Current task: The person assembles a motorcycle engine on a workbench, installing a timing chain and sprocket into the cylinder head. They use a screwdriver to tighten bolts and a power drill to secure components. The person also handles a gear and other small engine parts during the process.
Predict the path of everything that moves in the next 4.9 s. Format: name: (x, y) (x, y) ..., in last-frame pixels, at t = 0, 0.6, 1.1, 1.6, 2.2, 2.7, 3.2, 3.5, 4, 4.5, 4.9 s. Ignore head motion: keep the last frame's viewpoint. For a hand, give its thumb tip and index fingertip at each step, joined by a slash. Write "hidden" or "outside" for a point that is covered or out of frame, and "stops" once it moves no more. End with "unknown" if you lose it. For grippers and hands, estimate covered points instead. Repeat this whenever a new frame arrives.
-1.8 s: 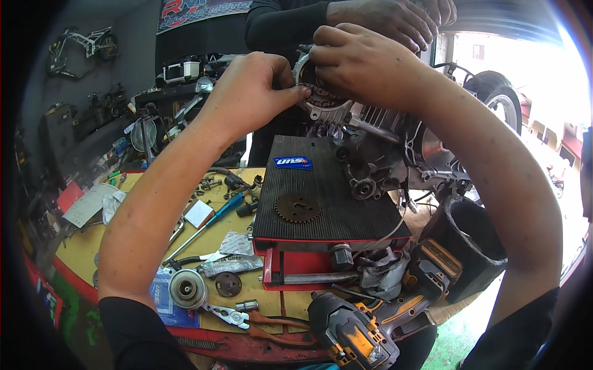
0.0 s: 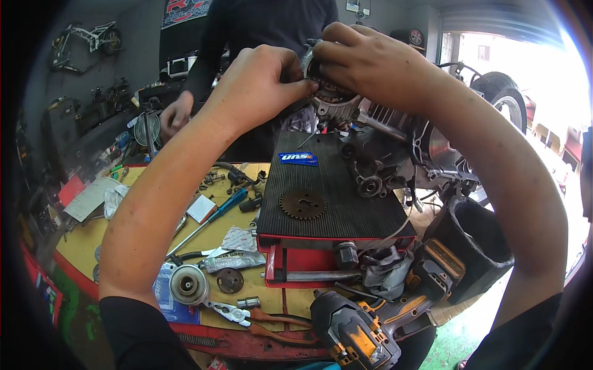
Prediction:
metal timing chain: (326, 92) (326, 92) (325, 92) (324, 91) (324, 92) (326, 91) (325, 91) (326, 93) (318, 89) (311, 105) (309, 126)
left hand: (312, 89)/(287, 85) (309, 87)/(287, 82) (310, 87)/(286, 81) (311, 87)/(283, 82) (309, 87)/(283, 83) (312, 87)/(287, 84) (311, 89)/(288, 82) (307, 91)/(286, 86) (295, 87)/(279, 86) (290, 107)/(277, 104) (298, 131)/(287, 130)
right hand: (348, 82)/(332, 72) (349, 77)/(335, 69) (352, 76)/(341, 69) (351, 78)/(345, 72) (348, 82)/(334, 73) (345, 83)/(332, 75) (346, 80)/(338, 73) (356, 80)/(340, 71) (400, 83)/(388, 68) (371, 52)/(359, 45) (340, 59)/(330, 58)

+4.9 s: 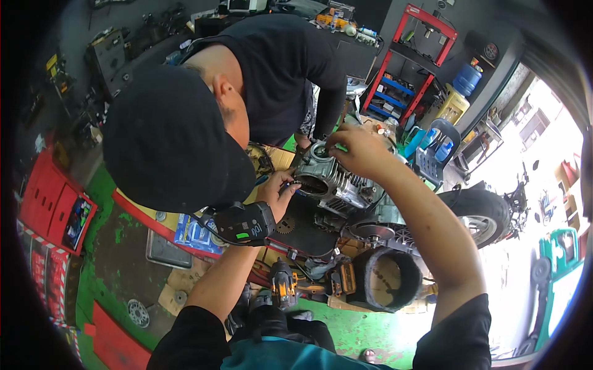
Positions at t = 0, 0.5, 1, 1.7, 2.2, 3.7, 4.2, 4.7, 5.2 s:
metal timing chain: (301, 184) (305, 186) (307, 190) (314, 203) (311, 204) hidden hidden hidden hidden
left hand: (294, 186)/(287, 183) (300, 187)/(295, 184) (302, 197)/(297, 192) (304, 211)/(302, 207) (302, 210)/(300, 204) (310, 181)/(314, 179) (311, 179)/(310, 169) stops
right hand: (332, 154)/(329, 145) (331, 151)/(323, 146) (330, 156)/(328, 152) (341, 155)/(333, 152) (340, 152)/(336, 150) (343, 148)/(338, 147) (331, 149)/(325, 139) (354, 231)/(354, 222) (369, 271)/(368, 262)

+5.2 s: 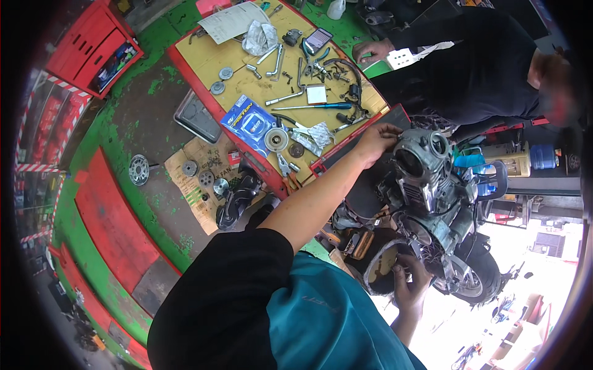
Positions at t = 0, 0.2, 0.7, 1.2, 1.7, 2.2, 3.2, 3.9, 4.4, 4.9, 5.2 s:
left hand: (399, 142)/(401, 132) (391, 139)/(391, 126) (218, 213)/(214, 204) (174, 281)/(170, 277) (157, 286)/(157, 284) (90, 228)/(91, 225) (62, 105)/(62, 104) unknown
right hand: (397, 266)/(401, 257) (394, 279)/(397, 271) (369, 277)/(373, 268) (310, 256)/(308, 245) (243, 224)/(248, 221) (236, 234)/(237, 236) (155, 67)/(159, 71) (134, 49)/(138, 52) (139, 36)/(141, 41) (125, 54)/(128, 58) (111, 8)/(118, 6)

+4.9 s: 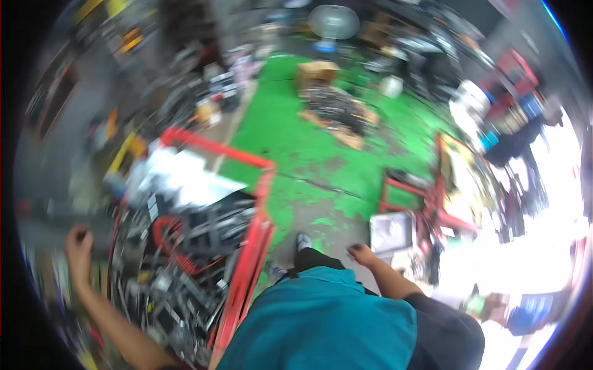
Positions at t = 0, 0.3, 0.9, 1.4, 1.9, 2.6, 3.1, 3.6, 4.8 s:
L-shaped hex key: (82, 237) (225, 126) (448, 164) (468, 121) (484, 110) (501, 115) (506, 133) (514, 170) (532, 199)
left hand: (92, 229)/(87, 223) (231, 148)/(232, 124) (445, 168)/(449, 163) (391, 97)/(390, 90) (439, 72)/(441, 68) (456, 84)/(458, 84) (496, 125)/(500, 130) (530, 161)/(533, 166) (534, 197)/(535, 201)
right hand: (349, 249)/(350, 249) (362, 217)/(358, 207) (453, 171)/(443, 166) (469, 123)/(467, 123) (488, 113)/(485, 109) (500, 112)/(499, 113) (506, 131)/(507, 135) (514, 169)/(514, 172) (532, 200)/(532, 202)

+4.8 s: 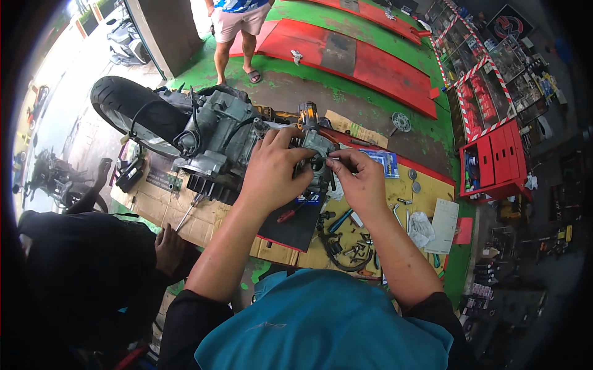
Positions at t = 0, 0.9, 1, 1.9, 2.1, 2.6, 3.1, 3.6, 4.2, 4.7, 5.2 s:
L-shaped hex key: (332, 166) (330, 166) (329, 166) (336, 151) (330, 162) (327, 162) (334, 169) (340, 161) (330, 174) (329, 155) (329, 161)
left hand: (304, 171)/(309, 154) (305, 172)/(308, 154) (305, 172)/(309, 154) (316, 156)/(326, 139) (317, 146)/(327, 136) (308, 143)/(323, 119) (309, 151)/(324, 129) (305, 158)/(325, 132) (320, 197)/(317, 141) (316, 167)/(312, 150) (327, 135)/(330, 129)
right hand: (330, 163)/(331, 157) (331, 166)/(334, 157) (331, 166)/(334, 157) (328, 150)/(343, 175) (328, 168)/(341, 164) (337, 166)/(336, 153) (332, 163)/(335, 158) (341, 162)/(342, 157) (329, 159)/(330, 163) (328, 156)/(336, 161) (343, 164)/(336, 151)

